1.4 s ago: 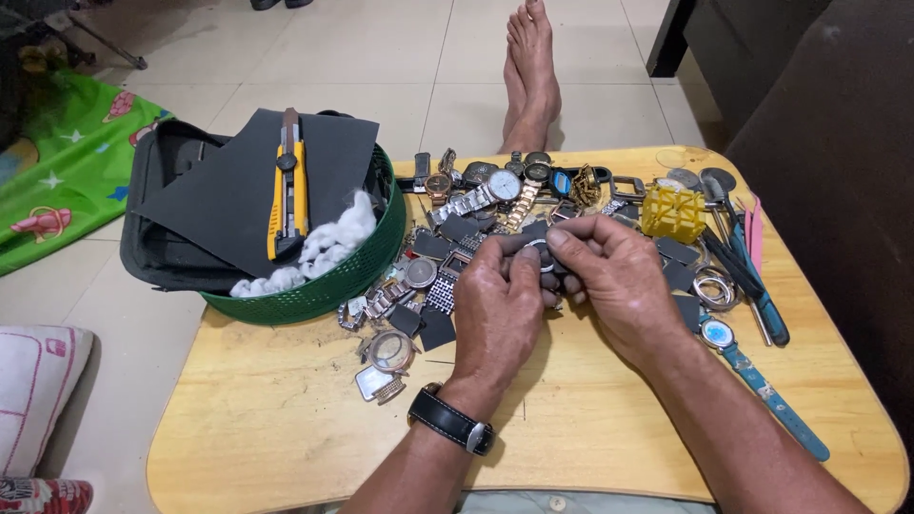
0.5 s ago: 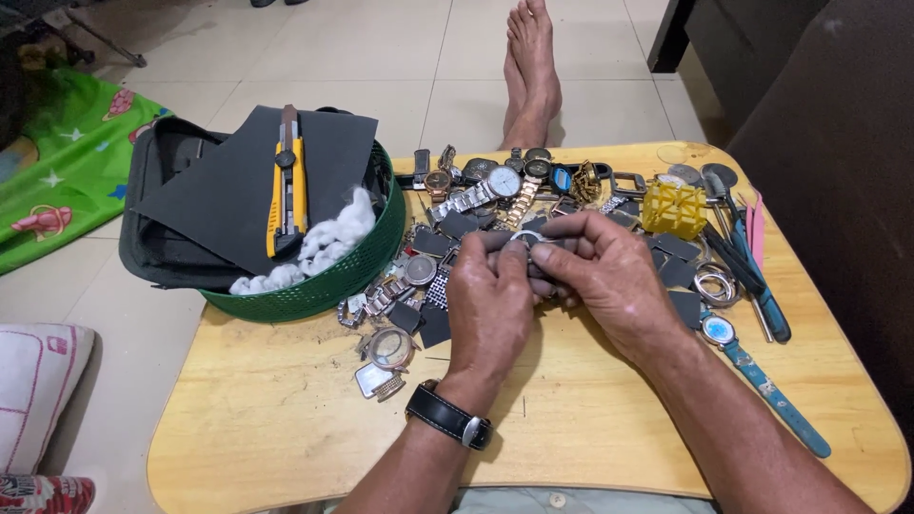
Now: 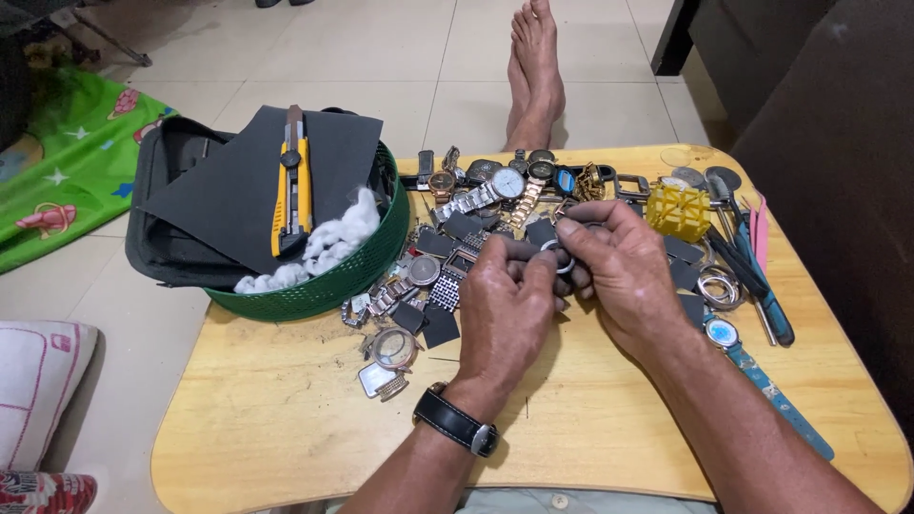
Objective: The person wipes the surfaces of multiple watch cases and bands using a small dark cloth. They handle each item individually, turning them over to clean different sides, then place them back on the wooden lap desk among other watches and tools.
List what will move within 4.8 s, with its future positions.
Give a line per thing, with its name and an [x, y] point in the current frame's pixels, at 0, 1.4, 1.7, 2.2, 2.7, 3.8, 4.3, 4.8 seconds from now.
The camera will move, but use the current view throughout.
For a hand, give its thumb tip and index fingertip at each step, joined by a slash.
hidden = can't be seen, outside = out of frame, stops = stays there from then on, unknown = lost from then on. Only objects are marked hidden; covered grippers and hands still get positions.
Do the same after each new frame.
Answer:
round silver watch case: [557, 257] [548, 256] [535, 247] [537, 252] [542, 251] [536, 252] [554, 264] [551, 263]
left hand: [539, 259]/[541, 254] [533, 259]/[545, 248] [516, 256]/[524, 244] [519, 256]/[534, 249] [523, 254]/[537, 246] [521, 258]/[523, 241] [530, 262]/[543, 246] [524, 265]/[537, 251]
right hand: [565, 223]/[574, 212] [551, 240]/[562, 226] [546, 247]/[557, 227] [550, 234]/[558, 217] [554, 237]/[560, 220] [543, 261]/[552, 230] [563, 234]/[569, 220] [565, 243]/[568, 231]

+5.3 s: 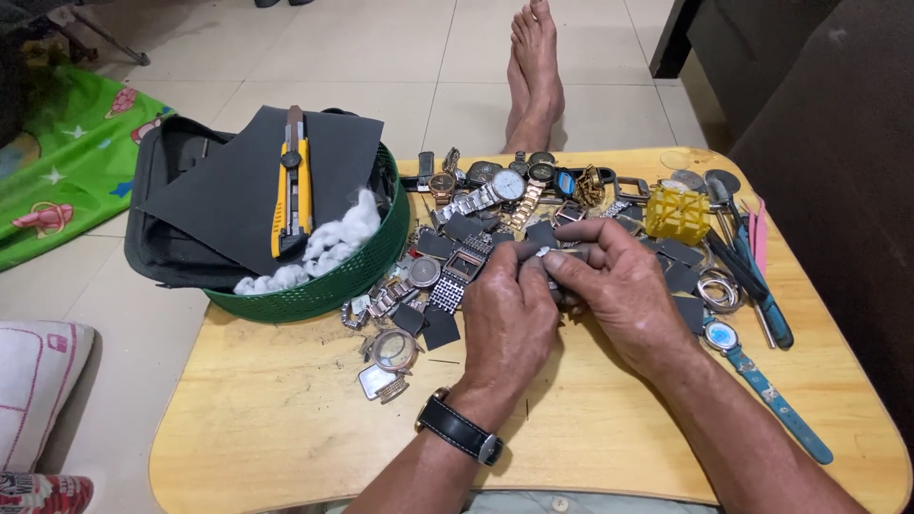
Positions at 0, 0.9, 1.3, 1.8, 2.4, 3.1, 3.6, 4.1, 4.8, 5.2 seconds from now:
round silver watch case: [547, 261] [614, 272] stops
square silver watch with wide link band: [456, 278] hidden hidden hidden hidden [494, 265] [477, 261] [477, 262] [457, 258] [460, 258]
small dark wiping cloth: [543, 237] [596, 232] [593, 231] [589, 232] hidden hidden hidden hidden hidden hidden
left hand: [526, 264]/[541, 254] [465, 237]/[465, 241] [478, 249]/[463, 242] [475, 228]/[474, 226] [456, 253]/[457, 254] [469, 254]/[482, 246] [450, 255]/[459, 246] [449, 254]/[460, 246] [436, 252]/[443, 241] [435, 250]/[444, 242]
right hand: [545, 257]/[557, 236] [615, 238]/[633, 209] [605, 247]/[612, 228] [599, 227]/[598, 222] [551, 282]/[554, 257] [546, 281]/[538, 293] [571, 273]/[549, 252] [548, 291]/[525, 281] [546, 314]/[508, 303] [547, 316]/[525, 309]

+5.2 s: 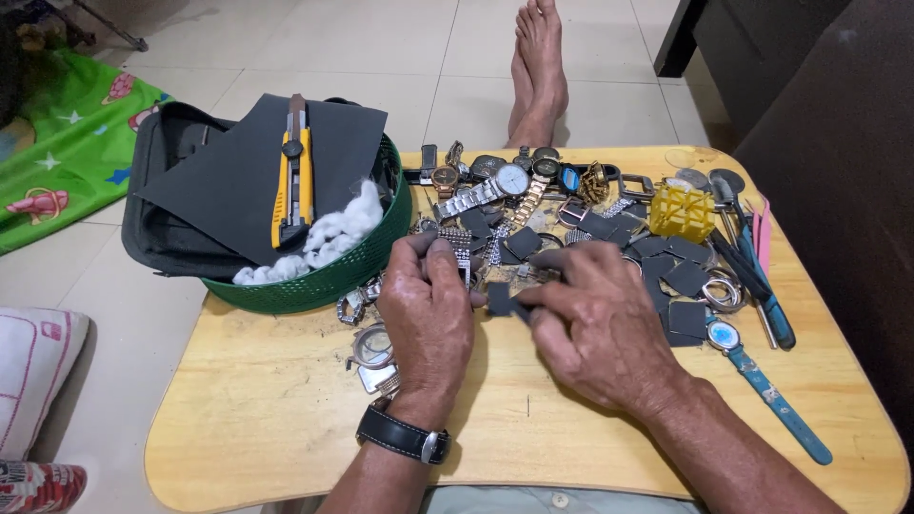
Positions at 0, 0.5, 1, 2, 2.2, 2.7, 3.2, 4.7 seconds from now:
square silver watch with wide link band: [460, 256] [457, 255] [453, 254] [449, 250] [452, 253] [431, 249] [436, 247] [487, 260]
left hand: [434, 248]/[444, 239] [435, 248]/[442, 239] [438, 249]/[443, 242] [431, 246]/[440, 242] [433, 247]/[443, 245] [411, 246]/[417, 235] [418, 244]/[428, 234] [467, 247]/[470, 240]
right hand: [546, 315]/[524, 308] [518, 283]/[522, 263] [475, 285]/[483, 259] [467, 296]/[466, 267] [475, 308]/[465, 293] [463, 312]/[452, 305] [479, 295]/[497, 247] [550, 268]/[555, 275]

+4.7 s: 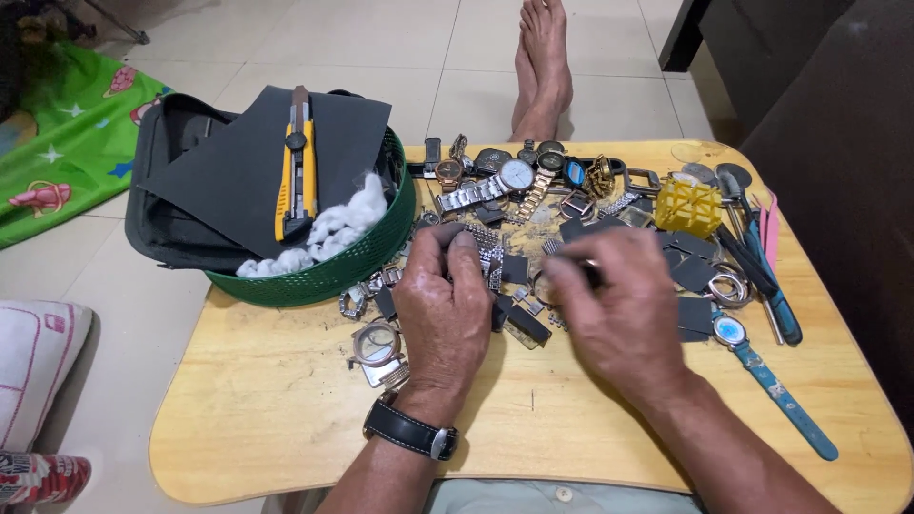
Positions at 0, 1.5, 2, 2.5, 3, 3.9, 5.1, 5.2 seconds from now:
square silver watch with wide link band: [488, 254] hidden hidden [470, 289] stops
dark ring-shaped watch case: hidden hidden hidden hidden hidden [539, 269] [565, 282] [563, 282]
small dark wiping square: hidden [576, 273] [582, 275] [608, 265] [578, 285] [584, 305] [573, 288] [570, 286]
left hand: [468, 241]/[472, 234] [548, 294]/[540, 287] [551, 263]/[543, 269] [559, 262]/[561, 271] [580, 301]/[572, 295] [519, 270]/[524, 257] [544, 283]/[560, 283] [540, 281]/[557, 283]
right hand: [552, 262]/[557, 270] [589, 297]/[579, 255] [584, 296]/[593, 248] [628, 245]/[635, 231] [593, 272]/[595, 250] [595, 286]/[623, 260] [576, 256]/[585, 251] [578, 260]/[582, 255]

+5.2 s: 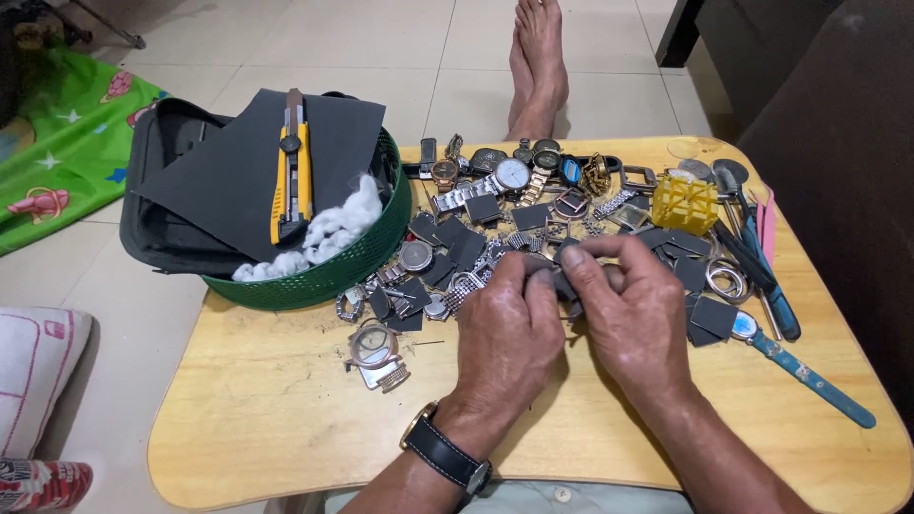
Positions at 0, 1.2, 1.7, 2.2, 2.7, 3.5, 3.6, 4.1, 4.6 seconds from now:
dark ring-shaped watch case: [560, 277] [566, 264] [487, 232] [429, 214] [473, 223] [566, 294] [568, 298] [576, 317] [576, 317]
small dark wiping square: [567, 281] [568, 258] hidden hidden hidden hidden hidden hidden hidden
left hand: [536, 277]/[553, 278] [539, 263]/[548, 257] [460, 231]/[472, 216] [411, 212]/[414, 201] [451, 220]/[461, 206] [552, 273]/[558, 273] [577, 282]/[573, 283] [515, 247]/[506, 233] [514, 240]/[510, 225]
right hand: [574, 255]/[578, 250] [572, 283]/[584, 247] [533, 286]/[530, 268] [446, 346]/[447, 351] [554, 263]/[550, 235] [607, 261]/[615, 242] [607, 262]/[612, 243] [604, 263]/[619, 237] [599, 231]/[597, 220]

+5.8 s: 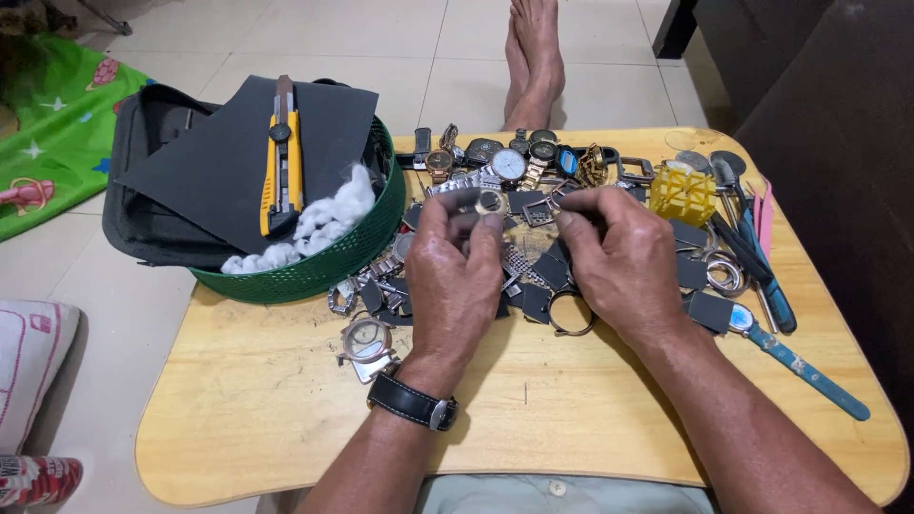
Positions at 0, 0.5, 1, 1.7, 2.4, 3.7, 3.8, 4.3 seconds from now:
square silver watch with wide link band: [511, 266] [511, 266] [511, 266] [520, 243] [534, 239] [540, 242] stops
small gold watch case: [491, 203] [514, 211] hidden hidden hidden hidden hidden hidden
left hand: [485, 222]/[474, 191] [501, 230]/[500, 199] [477, 204]/[484, 195] [515, 263]/[521, 245] [517, 230]/[525, 244] [527, 233]/[540, 242] [533, 236]/[543, 247] [533, 242]/[543, 245]
right hand: [569, 218]/[562, 207] [567, 210]/[567, 198] [563, 215]/[565, 200] [558, 215]/[558, 200] [541, 229]/[541, 211] [548, 221]/[553, 206] [550, 222]/[553, 206] [554, 230]/[542, 214]

